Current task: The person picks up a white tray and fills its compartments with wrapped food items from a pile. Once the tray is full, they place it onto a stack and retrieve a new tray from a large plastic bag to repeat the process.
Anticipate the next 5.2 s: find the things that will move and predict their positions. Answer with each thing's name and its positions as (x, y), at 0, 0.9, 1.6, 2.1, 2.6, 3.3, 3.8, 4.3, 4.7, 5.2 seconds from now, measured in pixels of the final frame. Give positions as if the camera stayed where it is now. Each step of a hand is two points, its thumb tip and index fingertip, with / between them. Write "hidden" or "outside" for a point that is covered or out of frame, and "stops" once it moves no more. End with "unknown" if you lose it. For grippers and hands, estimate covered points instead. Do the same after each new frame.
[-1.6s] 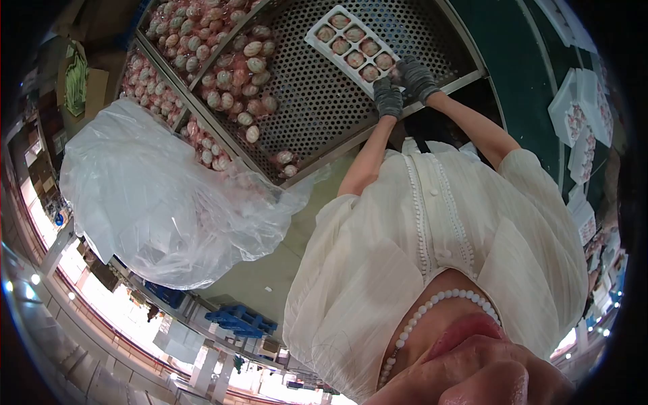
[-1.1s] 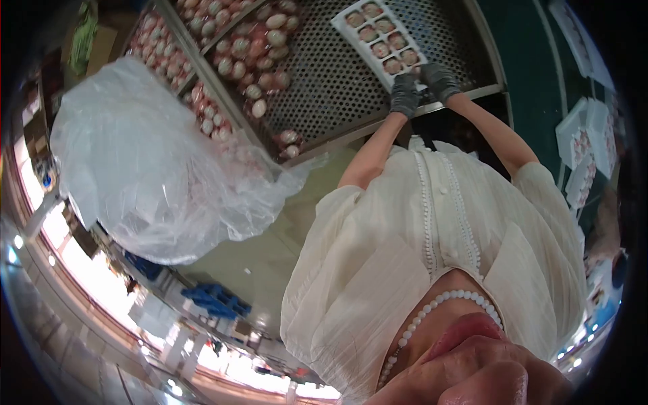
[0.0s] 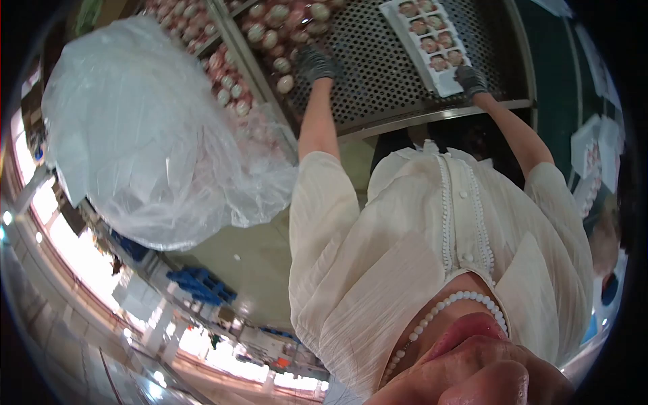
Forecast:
white foam tray of wrapped eggs: (430, 40) (434, 40) (434, 40) (434, 40) (434, 40) (434, 45) (452, 43) (556, 70) (555, 65) (557, 65)
plastic-wrapped egg: hidden hidden (465, 75) (465, 75) (465, 75) (459, 80) (466, 82) (533, 94) (532, 87) (532, 86)
plastic-wrapped egg: (307, 51) (452, 82) (450, 84) (449, 84) (447, 83) (442, 84) (443, 82) (523, 76) (521, 67) (521, 67)
left hand: (328, 50)/(308, 40) (429, 75)/(428, 72) (443, 83)/(440, 76) (449, 89)/(446, 80) (444, 95)/(444, 87) (415, 59)/(420, 63) (437, 62)/(436, 57) (530, 60)/(527, 57) (528, 60)/(520, 57) (528, 73)/(518, 60)
right hand: (457, 77)/(460, 74) (455, 94)/(456, 73) (457, 86)/(459, 79) (456, 86)/(455, 80) (447, 87)/(448, 82) (461, 53)/(467, 51) (469, 64)/(469, 68) (553, 90)/(543, 89) (548, 79)/(545, 78) (552, 66)/(551, 67)

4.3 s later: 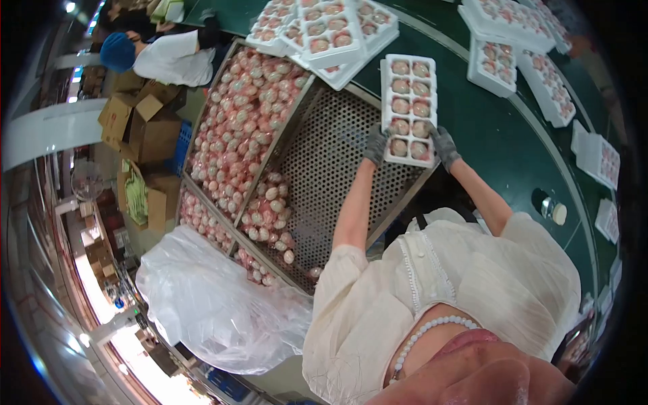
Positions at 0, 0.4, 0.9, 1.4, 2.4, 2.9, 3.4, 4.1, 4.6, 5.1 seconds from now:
white foam tray of wrapped eggs: (410, 109) (408, 104) (407, 104) (395, 72) (373, 73) stops
empty white foam trays: hidden hidden hidden hidden hidden (175, 346) hidden hidden hidden (163, 318)
plastic-wrapped egg: (419, 151) (415, 145) (415, 144) (379, 106) hidden hidden hidden hidden hidden hidden
plastic-wrapped egg: (399, 148) (395, 141) (395, 142) (363, 95) hidden hidden hidden hidden hidden hidden
left hand: (392, 129)/(392, 126) (386, 136)/(387, 135) (397, 144)/(390, 137) (363, 98)/(361, 96) (326, 246)/(329, 245) (212, 314)/(212, 318) (165, 315)/(165, 321) (157, 305)/(164, 305) stops
right hand: (427, 127)/(430, 129) (425, 116)/(430, 112) (417, 100)/(424, 96) (404, 73)/(420, 79) (406, 79)/(405, 75) (379, 169)/(378, 160) (384, 182)/(386, 173) (394, 197)/(394, 195) (391, 199)/(391, 196) (396, 196)/(395, 194)

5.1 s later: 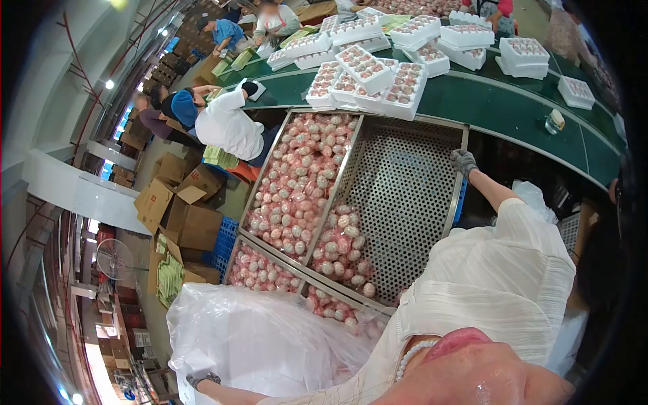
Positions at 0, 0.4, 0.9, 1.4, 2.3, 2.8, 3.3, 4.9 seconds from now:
empty white foam trays: (194, 373) (197, 376) (197, 381) (196, 382) (204, 388) (202, 391) outside outside
left hand: (194, 352)/(204, 355) (194, 351)/(203, 353) (193, 351)/(203, 353) (193, 360)/(202, 361) (194, 375)/(203, 375) (192, 378)/(192, 376) (205, 404)/(216, 403) (262, 403)/(252, 402)
right hand: (453, 152)/(452, 154) (452, 153)/(451, 154) (461, 155)/(460, 157) (476, 157)/(475, 158) (471, 158)/(470, 160) (459, 160)/(458, 162) (455, 155)/(453, 158) (435, 156)/(434, 157)

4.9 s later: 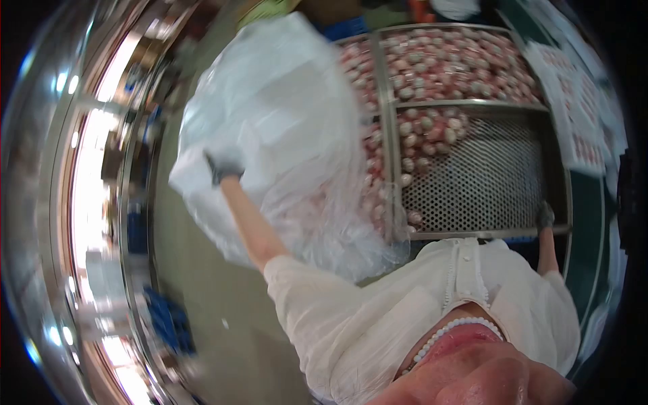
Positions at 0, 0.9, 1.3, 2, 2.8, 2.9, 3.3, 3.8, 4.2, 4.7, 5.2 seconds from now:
empty white foam trays: (211, 165) (488, 168) (521, 197) (517, 196) (539, 167) (539, 163) (541, 167) (526, 181) (530, 178) (514, 178) (518, 179)
left hand: (238, 157)/(230, 149) (481, 196)/(468, 178) (516, 183)/(509, 177) (515, 189)/(498, 172) (522, 178)/(518, 160) (524, 177)/(518, 163) (526, 184)/(521, 175) (513, 191)/(502, 186) (520, 191)/(507, 186) (490, 177)/(479, 177) (458, 136)/(451, 123)
right hand: (543, 202)/(541, 201) (491, 187)/(492, 172) (527, 193)/(525, 193) (520, 197)/(521, 196) (547, 189)/(546, 184) (550, 184)/(547, 179) (554, 181)/(546, 177) (540, 188)/(533, 191) (537, 185)/(536, 189) (527, 181)/(528, 180) (542, 196)/(540, 193)

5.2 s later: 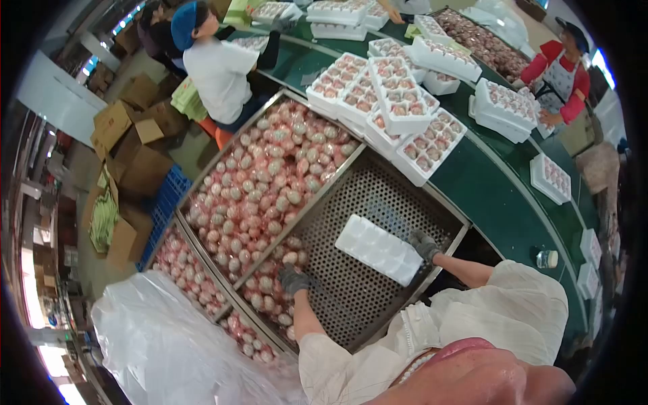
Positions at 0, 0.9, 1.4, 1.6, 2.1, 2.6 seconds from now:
plastic-wrapped eggs: (288, 267) (374, 282) (383, 280) (384, 280) (389, 274) (378, 286)
left hand: (298, 271)/(284, 265) (373, 292)/(362, 285) (384, 285)/(384, 278) (386, 283)/(386, 277) (386, 278)/(386, 272) (373, 280)/(375, 278)
right hand: (415, 237)/(411, 234) (379, 272)/(373, 273) (393, 290)/(389, 277) (397, 289)/(393, 277) (403, 288)/(399, 271) (408, 308)/(396, 296)

